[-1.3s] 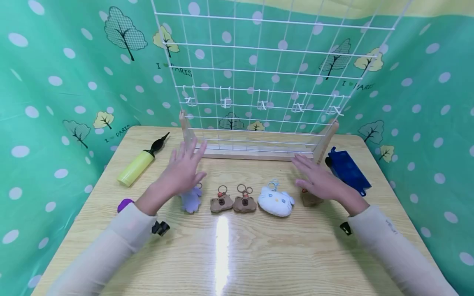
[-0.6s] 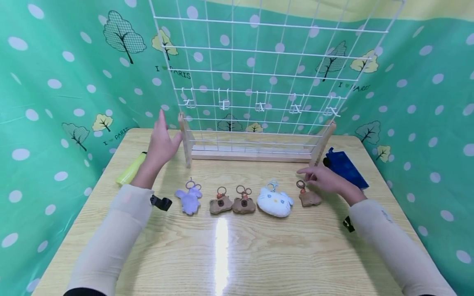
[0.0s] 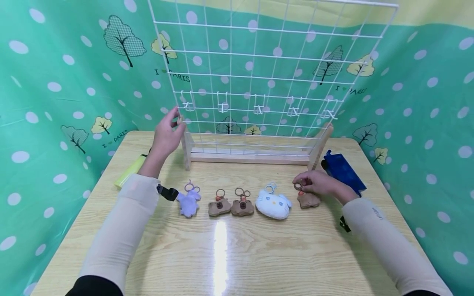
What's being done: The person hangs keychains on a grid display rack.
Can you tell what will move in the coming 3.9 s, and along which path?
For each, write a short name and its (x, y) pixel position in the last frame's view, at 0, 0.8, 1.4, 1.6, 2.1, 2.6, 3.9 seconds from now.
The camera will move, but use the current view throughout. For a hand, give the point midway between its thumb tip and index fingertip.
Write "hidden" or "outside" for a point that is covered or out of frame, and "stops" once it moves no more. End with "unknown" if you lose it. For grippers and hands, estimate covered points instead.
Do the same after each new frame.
brown plush keychain: (309, 201) (309, 201) (307, 199) (305, 194) (303, 176) (320, 154) (317, 136)
right hand: (297, 187) (300, 186) (303, 179) (304, 176) (314, 158) (336, 133) (334, 133)

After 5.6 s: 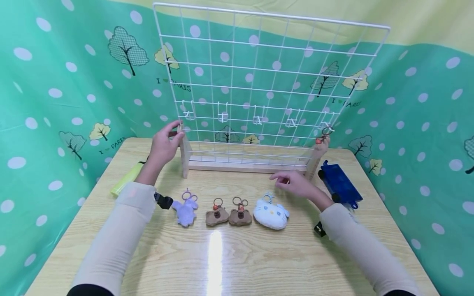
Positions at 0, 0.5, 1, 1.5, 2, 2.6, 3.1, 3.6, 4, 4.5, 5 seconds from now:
white cat plush keychain: (270, 215) (270, 215) (270, 215) (271, 215) (271, 215) (271, 215) (272, 208) (277, 187) (280, 180) (284, 163) (288, 150)
right hand: (271, 183) (265, 193) (264, 197) (265, 198) (269, 200) (275, 193) (278, 183) (281, 171) (287, 156) (293, 137) (298, 124)

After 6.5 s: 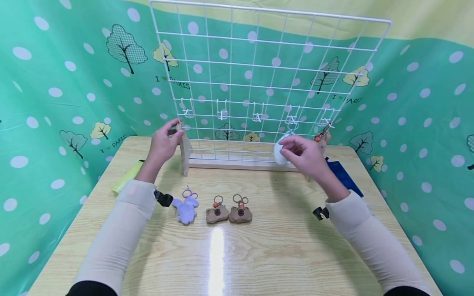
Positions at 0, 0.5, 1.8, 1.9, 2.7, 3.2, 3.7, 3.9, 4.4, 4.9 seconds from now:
right hand: (278, 147) (261, 160) (233, 192) (232, 193) (234, 198) (233, 199) (237, 200) (237, 201) (236, 203) (237, 199)

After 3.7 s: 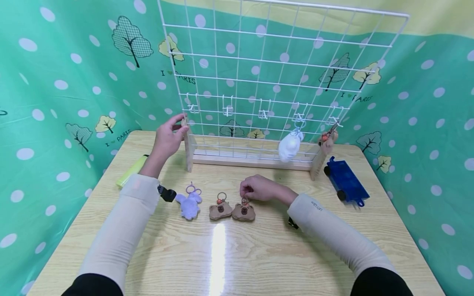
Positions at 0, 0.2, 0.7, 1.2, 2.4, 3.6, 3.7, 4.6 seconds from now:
brown plush keychain: (244, 213) (243, 213) (243, 214) (243, 214) (244, 190) (252, 165) (253, 160) (259, 143)
right hand: (241, 198) (241, 199) (240, 201) (241, 197) (245, 178) (254, 142) (256, 138) (264, 118)

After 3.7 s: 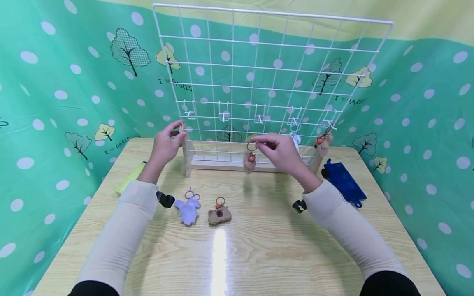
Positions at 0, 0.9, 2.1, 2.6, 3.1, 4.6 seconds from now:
brown plush keychain: (250, 163) (255, 146) (256, 140) stops
right hand: (252, 142) (260, 123) (257, 135) (240, 154) (228, 169) (216, 200)

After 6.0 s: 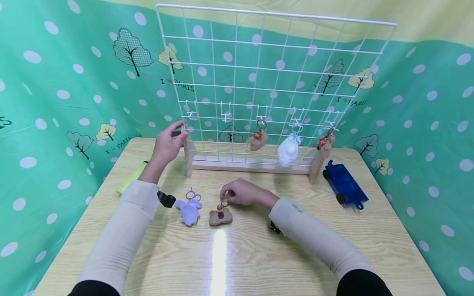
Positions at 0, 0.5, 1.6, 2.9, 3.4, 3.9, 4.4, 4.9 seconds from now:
brown plush keychain: (220, 217) (220, 217) (225, 184) (226, 156) (225, 147) (225, 144) (226, 137) (226, 139)
right hand: (221, 201) (221, 199) (222, 170) (223, 135) (222, 126) (223, 123) (227, 125) (243, 134)

